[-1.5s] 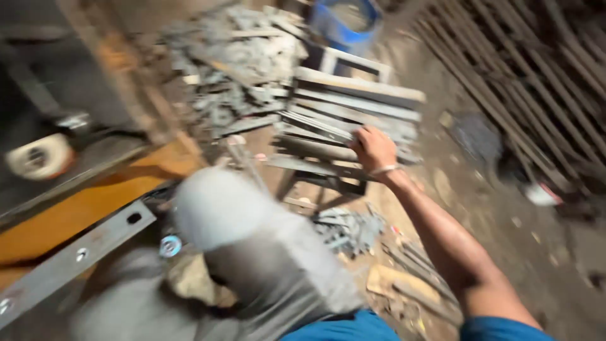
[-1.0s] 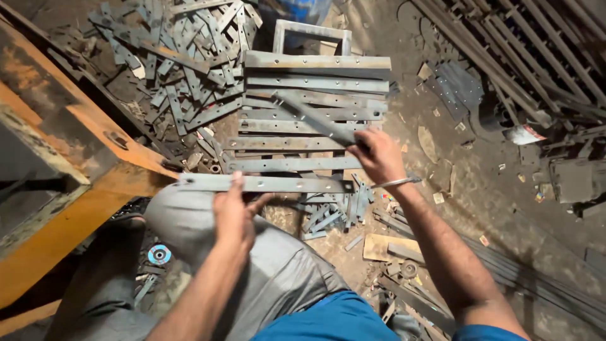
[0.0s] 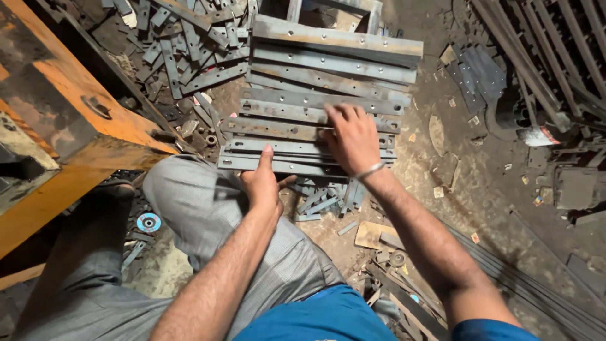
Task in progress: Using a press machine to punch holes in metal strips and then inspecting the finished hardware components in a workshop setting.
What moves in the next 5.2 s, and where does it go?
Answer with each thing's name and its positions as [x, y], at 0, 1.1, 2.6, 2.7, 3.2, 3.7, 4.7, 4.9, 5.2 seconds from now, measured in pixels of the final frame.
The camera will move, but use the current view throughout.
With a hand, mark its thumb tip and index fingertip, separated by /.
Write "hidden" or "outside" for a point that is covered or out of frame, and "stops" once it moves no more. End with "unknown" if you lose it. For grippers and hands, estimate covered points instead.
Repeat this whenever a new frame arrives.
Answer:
bunch of punched metal strips: [303, 159] [303, 160] [301, 160] [301, 159] [297, 158] [291, 163] [295, 161] [293, 160] [271, 186]
light gray punched metal strip: hidden [311, 135] [320, 74] [313, 79] [316, 112] stops
rusty punched metal strip: [303, 132] [303, 132] [303, 132] [303, 132] [303, 132] [303, 132] [303, 113] [308, 121] [308, 121]
left hand: [267, 147]/[269, 149] [265, 149]/[273, 151] [261, 152]/[271, 157] [262, 152]/[272, 157] [262, 150]/[273, 155] [262, 152]/[274, 158] [263, 151]/[275, 157] [262, 151]/[275, 155] [244, 172]/[253, 167]
right hand: [319, 138]/[325, 115] [312, 152]/[320, 125] [343, 90]/[344, 84] [338, 94]/[337, 86] [311, 156]/[314, 139] [321, 138]/[328, 134] [321, 148]/[322, 126] [316, 161]/[321, 129] [321, 160]/[321, 130]

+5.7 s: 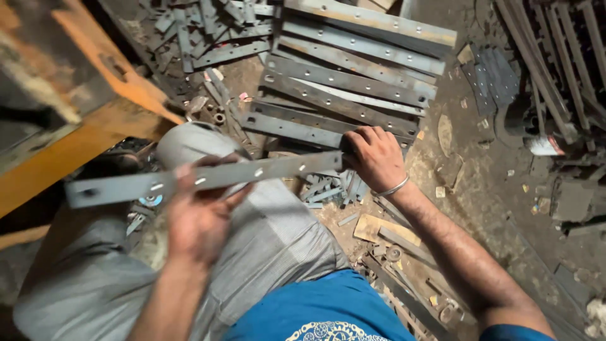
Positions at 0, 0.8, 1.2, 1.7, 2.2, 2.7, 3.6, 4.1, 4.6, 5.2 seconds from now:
bunch of punched metal strips: [210, 177] [232, 198] [258, 182] [291, 179] [297, 167] [306, 170] [306, 166] [308, 159] stops
rusty punched metal strip: [339, 104] [339, 104] [339, 104] [339, 104] [339, 104] [339, 104] [337, 129] [332, 132] [328, 129] [309, 147]
dark punched metal strip: [322, 121] [322, 121] [322, 121] [322, 121] [326, 128] [311, 165] hidden hidden hidden hidden
left hand: [173, 166]/[209, 158] [212, 181]/[232, 181] [242, 164]/[259, 168] [274, 162]/[292, 163] [292, 153]/[299, 161] [293, 153]/[307, 160] [304, 151]/[313, 159] [302, 145]/[310, 157] stops
right hand: [346, 156]/[348, 135] [356, 151]/[353, 130] [345, 150]/[352, 140] [317, 214]/[312, 196] [344, 145]/[350, 130] [338, 186]/[340, 179] [349, 149]/[353, 138] [334, 177]/[326, 160] [358, 143]/[357, 135] [334, 152]/[333, 139]

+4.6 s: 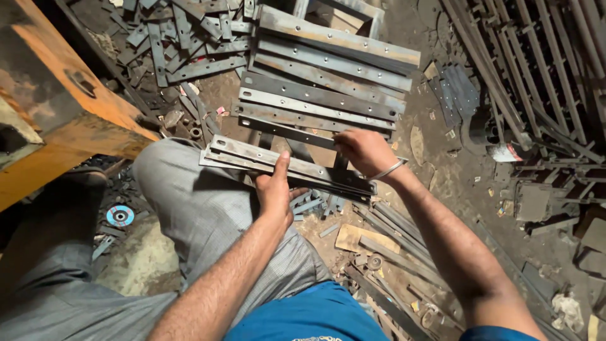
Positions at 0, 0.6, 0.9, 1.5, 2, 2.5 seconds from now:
bunch of punched metal strips: [289, 169] [287, 164] [290, 166] [291, 165] [291, 166] [276, 146]
light gray punched metal strip: [316, 110] [316, 110] [316, 110] [309, 115] [302, 112] [309, 137]
rusty punched metal strip: [308, 136] [290, 154] hidden hidden hidden hidden
brownish punched metal strip: [312, 121] [312, 121] [310, 118] [307, 134] [298, 123] hidden
right hand: [336, 148]/[335, 140] [315, 158]/[313, 146] [328, 128]/[327, 113] [329, 144]/[336, 128] [346, 141]/[359, 122] [335, 166]/[346, 144]

